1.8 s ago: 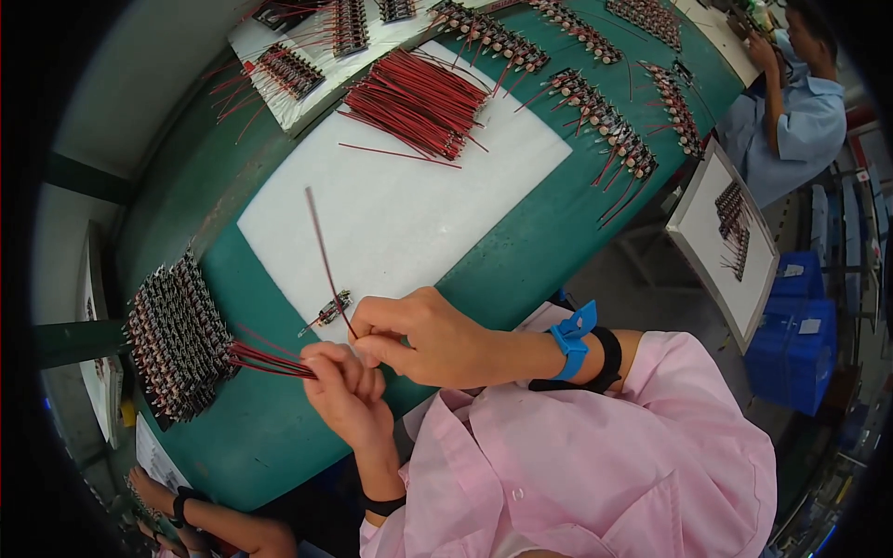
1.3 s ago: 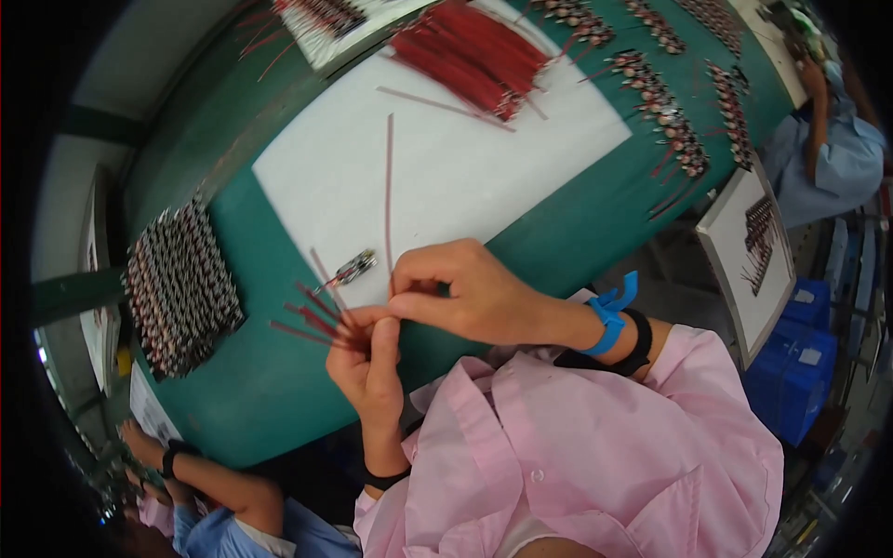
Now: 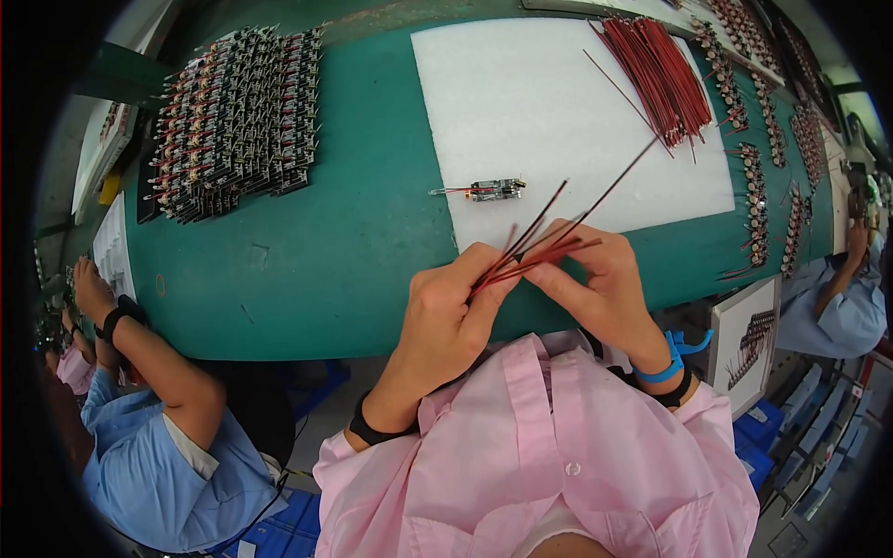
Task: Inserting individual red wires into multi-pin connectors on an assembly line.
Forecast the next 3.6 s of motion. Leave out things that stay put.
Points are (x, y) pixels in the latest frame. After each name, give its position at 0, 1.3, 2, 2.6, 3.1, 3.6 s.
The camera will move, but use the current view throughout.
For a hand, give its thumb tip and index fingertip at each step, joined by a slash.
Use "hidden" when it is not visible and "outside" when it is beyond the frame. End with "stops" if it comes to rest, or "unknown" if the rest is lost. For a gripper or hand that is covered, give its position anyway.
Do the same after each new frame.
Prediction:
bundle of red wires: (523, 258) (425, 181) (560, 273) stops
single red wire: (597, 199) (603, 137) (606, 136) (614, 143) stops
small circuit board: (493, 190) (493, 190) (516, 204) stops
left hand: (512, 274)/(513, 270) (470, 228)/(454, 241) (503, 274)/(519, 236) stops
right hand: (533, 272)/(529, 264) (542, 190)/(549, 188) (545, 195)/(554, 197) (549, 195)/(561, 197) stops

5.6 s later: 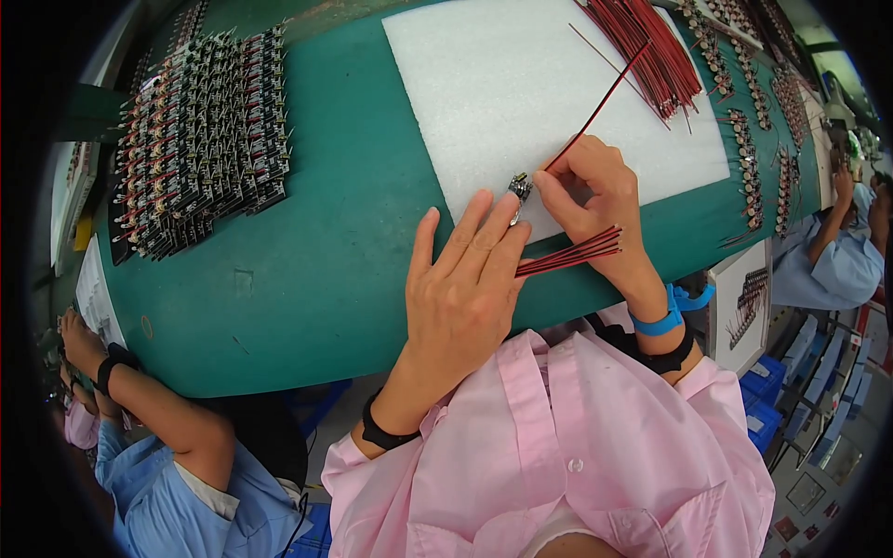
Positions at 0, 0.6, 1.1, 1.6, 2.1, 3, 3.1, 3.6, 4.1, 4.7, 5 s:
bundle of red wires: (567, 257) (562, 254) (546, 255) (531, 274) (523, 247) (505, 193) (450, 193) (458, 185) (459, 176) (455, 171) (550, 153)
single red wire: (596, 112) (596, 105) (582, 108) (557, 119) (548, 122) (653, 127) (669, 125) (661, 123) (657, 122) (653, 120) (645, 137)
small circuit board: (518, 191) (516, 189) (509, 192) (500, 200) (501, 196) (502, 188) (503, 208) (527, 216) (525, 212) (520, 199) (582, 191)
left hand: (507, 264)/(524, 225) (508, 264)/(521, 226) (500, 268)/(514, 228) (488, 278)/(509, 230) unknown
right hand: (542, 179)/(556, 180) (543, 175)/(555, 181) (540, 175)/(553, 180) (533, 181)/(546, 186) (530, 183)/(548, 191) (593, 175)/(598, 181) (605, 177)/(609, 182) (598, 180)/(601, 186) (597, 178)/(598, 183) (594, 177)/(596, 182) (607, 208)/(611, 209)

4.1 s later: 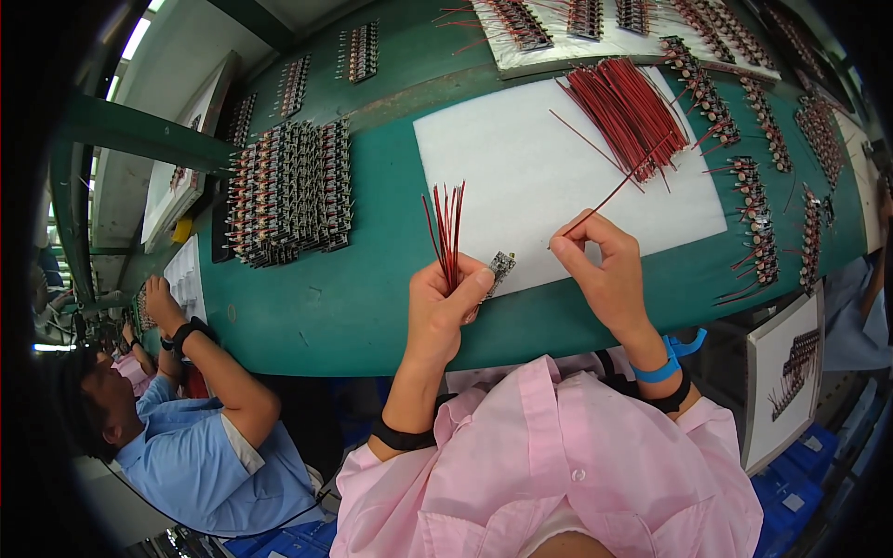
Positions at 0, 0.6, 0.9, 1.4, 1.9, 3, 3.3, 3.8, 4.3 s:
bundle of red wires: (448, 243) (451, 239) (516, 225) (373, 16) (397, 17) (201, 235) (264, 320) (252, 313) outside
single red wire: (617, 188) (616, 187) (599, 204) (641, 233) (674, 257) (690, 219) (687, 216) (692, 218) (685, 226)
small circuit board: (498, 269) (501, 260) (546, 254) (598, 204) stops
strip of circuit boards: (360, 52) (360, 52) (360, 52) (360, 52) (419, 12) (231, 292) (291, 344) (293, 327) (280, 291)
left hand: (488, 272)/(486, 282) (491, 263)/(486, 272) (536, 260)/(528, 267) (379, 37)/(368, 41) (394, 33)/(382, 31) (218, 262)/(214, 279) (280, 339)/(280, 348) (275, 323)/(273, 332) (370, 3)/(351, 14)
right hand: (560, 243)/(564, 247) (559, 242)/(563, 246) (561, 267)/(566, 268) (629, 212)/(632, 203) (637, 270)/(640, 268) (640, 261)/(642, 261) (638, 254)/(640, 256) (641, 255)/(643, 257) (631, 266)/(635, 264)

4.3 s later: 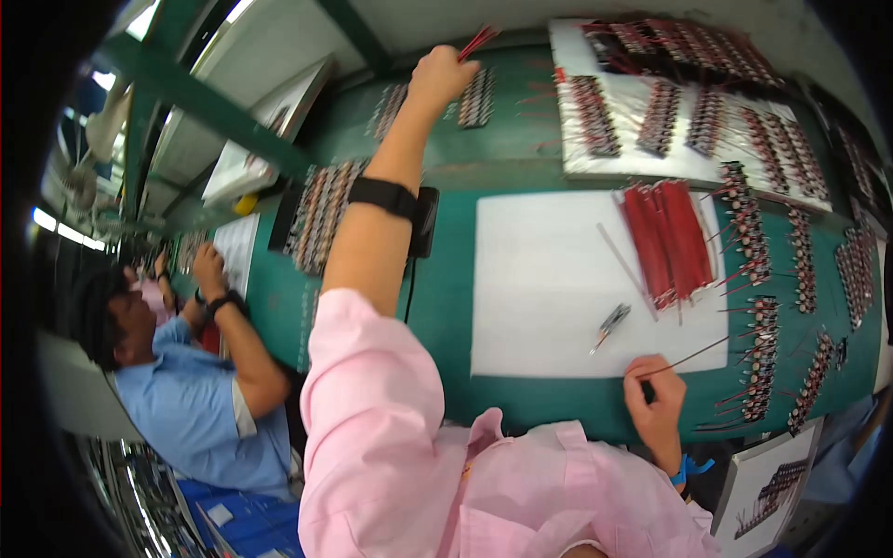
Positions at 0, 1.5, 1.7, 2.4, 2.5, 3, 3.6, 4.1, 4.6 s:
bundle of red wires: (476, 43) (303, 319) (311, 315) (310, 309) (311, 309) (373, 136) (472, 80) (457, 53) (273, 155)
single red wire: (691, 356) (694, 343) (694, 344) (694, 347) (694, 345) (691, 345) (689, 378) (686, 368) (687, 337)
strip of circuit boards: (476, 98) (324, 334) (329, 329) (328, 329) (329, 329) (331, 315) stops
strip of circuit boards: (388, 112) (388, 112) (388, 112) (388, 112) (388, 112) (388, 112) (477, 99) (466, 70) (292, 177)
left hand: (477, 65)/(458, 69) (302, 338)/(297, 341) (312, 333)/(308, 335) (313, 328)/(306, 332) (314, 330)/(307, 334) (372, 162)/(361, 168) (469, 95)/(456, 88) (457, 71)/(439, 65) (269, 203)/(269, 207)

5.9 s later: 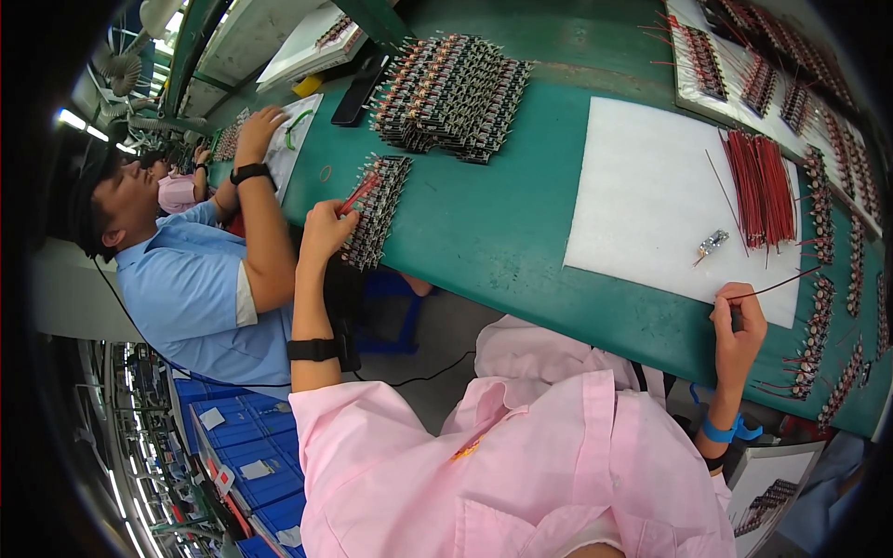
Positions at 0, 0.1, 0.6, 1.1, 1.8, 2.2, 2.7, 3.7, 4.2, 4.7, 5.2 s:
bundle of red wires: (359, 194) (358, 192) (413, 179) (732, 241) (634, 231) (635, 234) (625, 233) (625, 240) (638, 261) (638, 257) (634, 250)
single red wire: (774, 286) (777, 287) (785, 304) (794, 325) (747, 269) (731, 248) (730, 267) (688, 278) (726, 283) (736, 294) (725, 306)
small circuit board: (713, 243) (713, 243) (713, 243) (705, 241) (655, 280) (655, 270) (649, 272) stops
left hand: (357, 213)/(347, 216) (356, 211)/(343, 216) (459, 181)/(455, 219) (708, 249)/(694, 231) (652, 274)/(638, 281) (653, 266)/(637, 275) (646, 267)/(632, 274) (644, 268)/(633, 281) stops
right hand: (723, 298)/(724, 301) (724, 298)/(724, 301) (741, 304)/(740, 306) (740, 307)/(738, 306) (686, 275)/(683, 278) (678, 266)/(678, 271) (675, 269)/(675, 269) (670, 270)/(674, 267) (673, 272)/(677, 269) stops

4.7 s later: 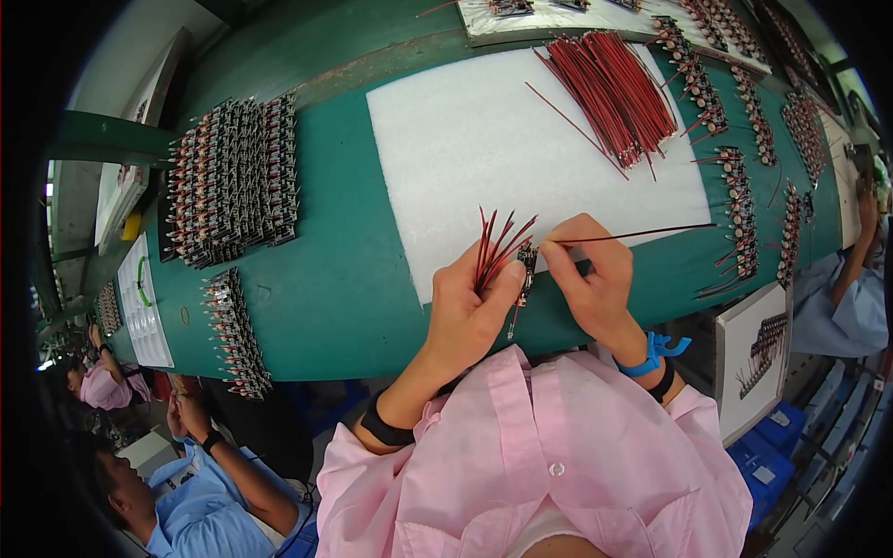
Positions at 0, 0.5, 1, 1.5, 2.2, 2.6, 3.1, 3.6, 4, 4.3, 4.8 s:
bundle of red wires: (495, 252) (486, 249) (477, 245) (455, 238) (456, 252) (461, 249) (470, 248) (444, 252) (434, 252) stops
single red wire: (631, 234) (623, 255) (617, 218) (587, 163) (580, 188) (549, 261) (620, 199) (633, 177) (605, 181) (594, 181) (587, 186)
small circuit board: (525, 273) (522, 271) (520, 268) (511, 267) (510, 270) (513, 270) (518, 268) (511, 267) (506, 269) stops
right hand: (549, 247)/(551, 244) (548, 248)/(550, 245) (548, 245)/(551, 240) (538, 240)/(540, 240) (534, 241)/(539, 242) (534, 246)/(535, 246) (540, 243)/(540, 239) (553, 235)/(548, 238) (545, 259)/(542, 268) (536, 263)/(533, 272) (530, 267)/(527, 275)

